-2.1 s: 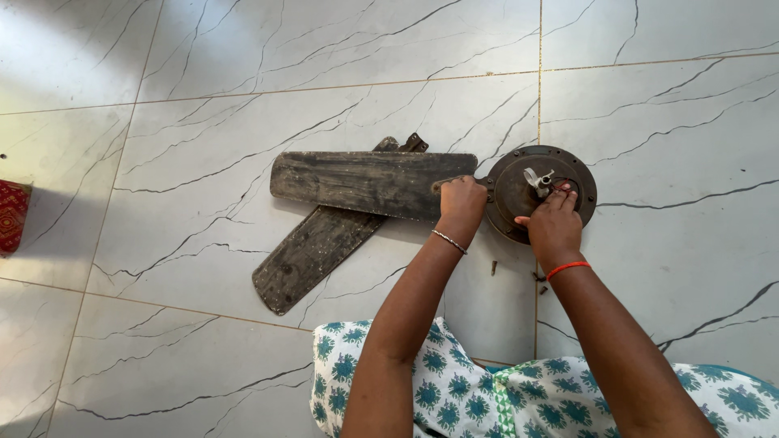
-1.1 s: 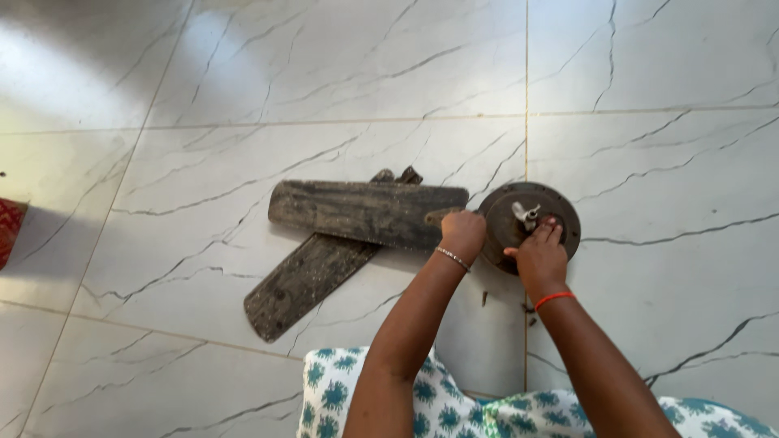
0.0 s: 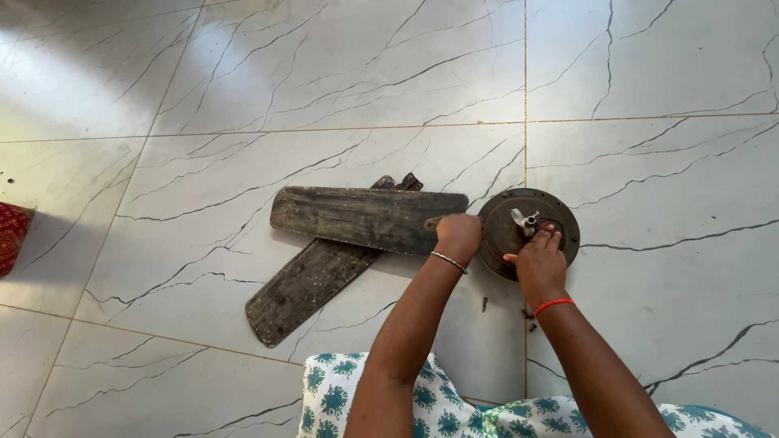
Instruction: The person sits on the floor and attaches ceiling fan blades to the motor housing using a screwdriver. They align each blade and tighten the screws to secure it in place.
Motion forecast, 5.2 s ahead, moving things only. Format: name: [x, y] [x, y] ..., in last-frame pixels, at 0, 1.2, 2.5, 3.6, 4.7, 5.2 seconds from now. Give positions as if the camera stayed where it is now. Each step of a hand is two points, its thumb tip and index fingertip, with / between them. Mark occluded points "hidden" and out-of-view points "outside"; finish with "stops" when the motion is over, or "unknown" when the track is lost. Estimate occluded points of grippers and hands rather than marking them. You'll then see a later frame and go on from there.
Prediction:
dark fan blade: [369, 219] [369, 219] [369, 219] [365, 212] [373, 198] [458, 122]
small screwdriver with red cap: hidden hidden hidden [478, 232] [591, 241] [583, 275]
left hand: [471, 233]/[472, 232] [474, 232]/[475, 233] [465, 238]/[465, 236] [479, 244]/[483, 240] [523, 273]/[483, 252] [517, 262]/[482, 240]
right hand: [506, 254]/[542, 234] [506, 257]/[542, 239] [508, 256]/[543, 242] [510, 250]/[526, 243] [570, 243]/[573, 249] [553, 271]/[569, 278]

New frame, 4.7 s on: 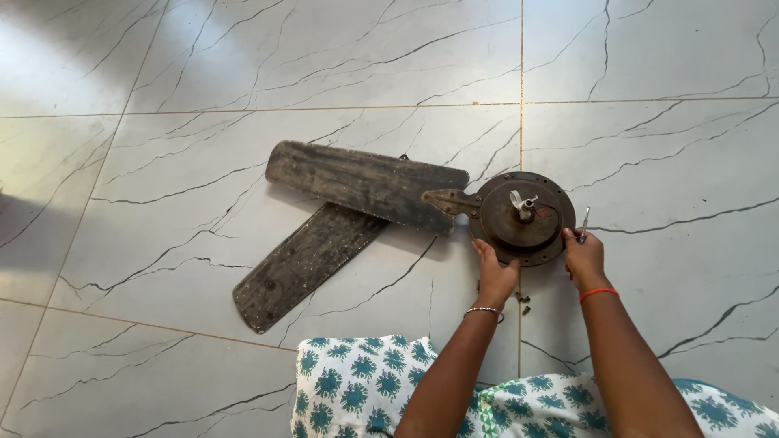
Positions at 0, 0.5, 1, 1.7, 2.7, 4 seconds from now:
round dark fan motor housing: [522, 218] [530, 221] [527, 225] [528, 225] [511, 225] [496, 228]
dark fan blade: [366, 185] [455, 106] [491, 92] [634, 104] [636, 142] [556, 168]
small screwdriver with red cap: [584, 227] [576, 262] [588, 250] [574, 270] [545, 281] [415, 234]
left hand: [518, 260]/[477, 240] [512, 249]/[477, 227] [512, 254]/[474, 237] [506, 256]/[478, 241] [484, 248]/[463, 229] [378, 246]/[376, 256]
right hand: [564, 230]/[566, 236] [547, 258]/[562, 265] [565, 246]/[570, 250] [554, 257]/[555, 267] [529, 267]/[528, 283] [402, 236]/[400, 235]

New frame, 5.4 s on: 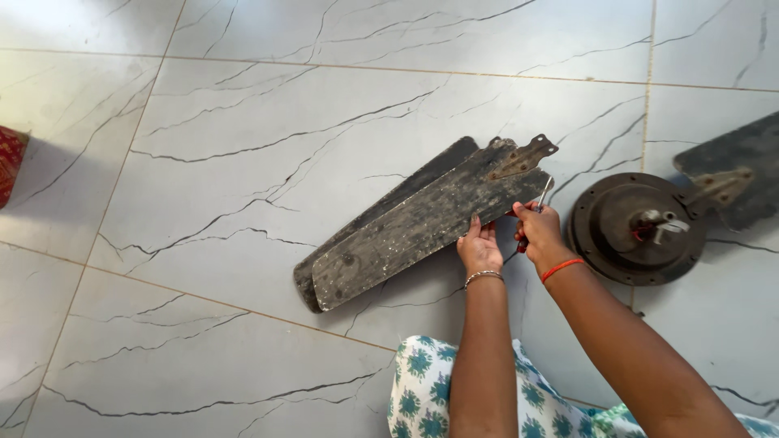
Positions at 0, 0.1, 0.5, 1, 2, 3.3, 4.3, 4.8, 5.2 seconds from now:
round dark fan motor housing: [637, 229] [637, 229] [637, 229] [641, 230] [640, 231] [640, 231] [652, 239] stops
dark fan blade: [740, 168] [740, 168] [740, 168] outside [767, 82] outside outside stops
dark fan blade with white speckles: [426, 226] [433, 228] [427, 223] [428, 219] [426, 220] [429, 214] [440, 210] stops
small screwdriver with red cap: [537, 211] [545, 216] [591, 242] [648, 285] [681, 281] [710, 253] [759, 279] [617, 267] [604, 252]
left hand: [475, 216]/[473, 217] [480, 218]/[477, 219] [486, 223]/[481, 227] [489, 226]/[482, 231] [475, 241]/[469, 241] [474, 238]/[472, 242] [484, 237]/[486, 239] [484, 234]/[483, 239] [484, 237]/[480, 242]
right hand: [515, 201]/[520, 208] [523, 207]/[529, 214] [573, 234]/[567, 239] [634, 265]/[638, 280] [669, 260]/[659, 276] [698, 234]/[687, 265] [744, 256]/[733, 283] [620, 269]/[624, 249] [620, 260]/[608, 231]

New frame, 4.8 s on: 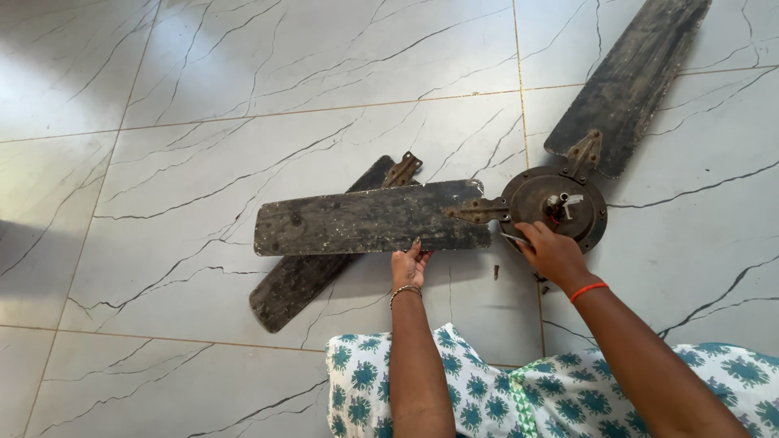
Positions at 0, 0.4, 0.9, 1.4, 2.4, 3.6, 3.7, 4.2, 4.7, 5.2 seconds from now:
small screwdriver with red cap: [517, 241] [508, 231] [507, 234] [508, 234] [506, 231] [518, 270] [518, 271] [496, 291] stops
left hand: [417, 239]/[418, 243] [418, 242]/[416, 247] [427, 240]/[421, 245] [445, 246]/[443, 250] [440, 241]/[442, 242] stops
right hand: [518, 242]/[519, 225] [521, 235]/[507, 213] [525, 236]/[506, 215] [521, 238]/[507, 215] [515, 236]/[506, 216] [519, 279]/[522, 277] [517, 281]/[522, 278] [539, 277]/[534, 270] [561, 280]/[549, 278] [530, 280]/[532, 275]

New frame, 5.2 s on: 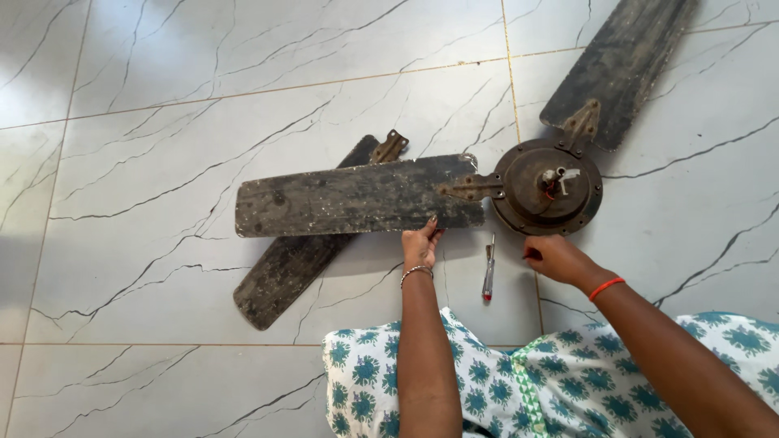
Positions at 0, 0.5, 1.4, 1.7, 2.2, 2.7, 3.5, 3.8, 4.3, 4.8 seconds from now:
small dark screw: [525, 255] [502, 178] hidden hidden hidden hidden hidden hidden [501, 178] [501, 178]
right hand: [527, 260]/[529, 254] [505, 178]/[506, 171] [500, 178]/[502, 177] [498, 179]/[502, 178] [501, 179]/[503, 178] [501, 172]/[504, 175] [501, 179]/[502, 174] [499, 179]/[502, 175] [508, 214]/[503, 207] [503, 274]/[490, 272]

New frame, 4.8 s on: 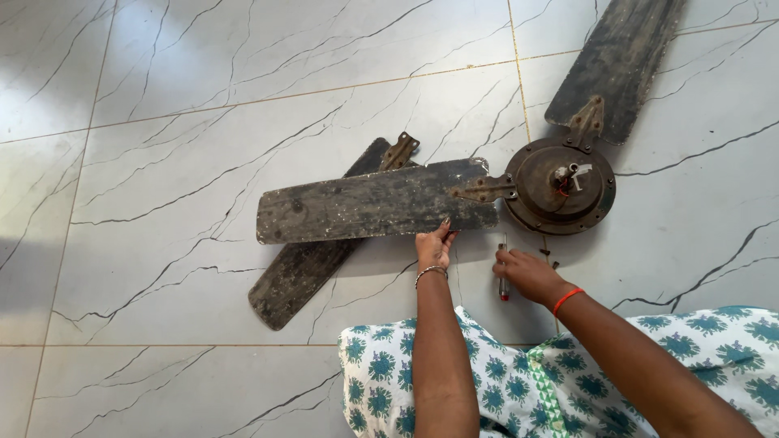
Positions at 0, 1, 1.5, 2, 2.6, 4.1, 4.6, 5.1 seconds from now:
small screwdriver with red cap: [503, 274] [539, 153] [538, 146] [541, 150] [540, 153] [515, 164] [516, 164] [526, 163]
right hand: [513, 274]/[499, 273] [532, 160]/[546, 144] [535, 146]/[541, 141] [539, 147]/[550, 140] [533, 150]/[552, 140] [516, 153]/[521, 155] [520, 160]/[528, 153] [545, 161]/[545, 151]

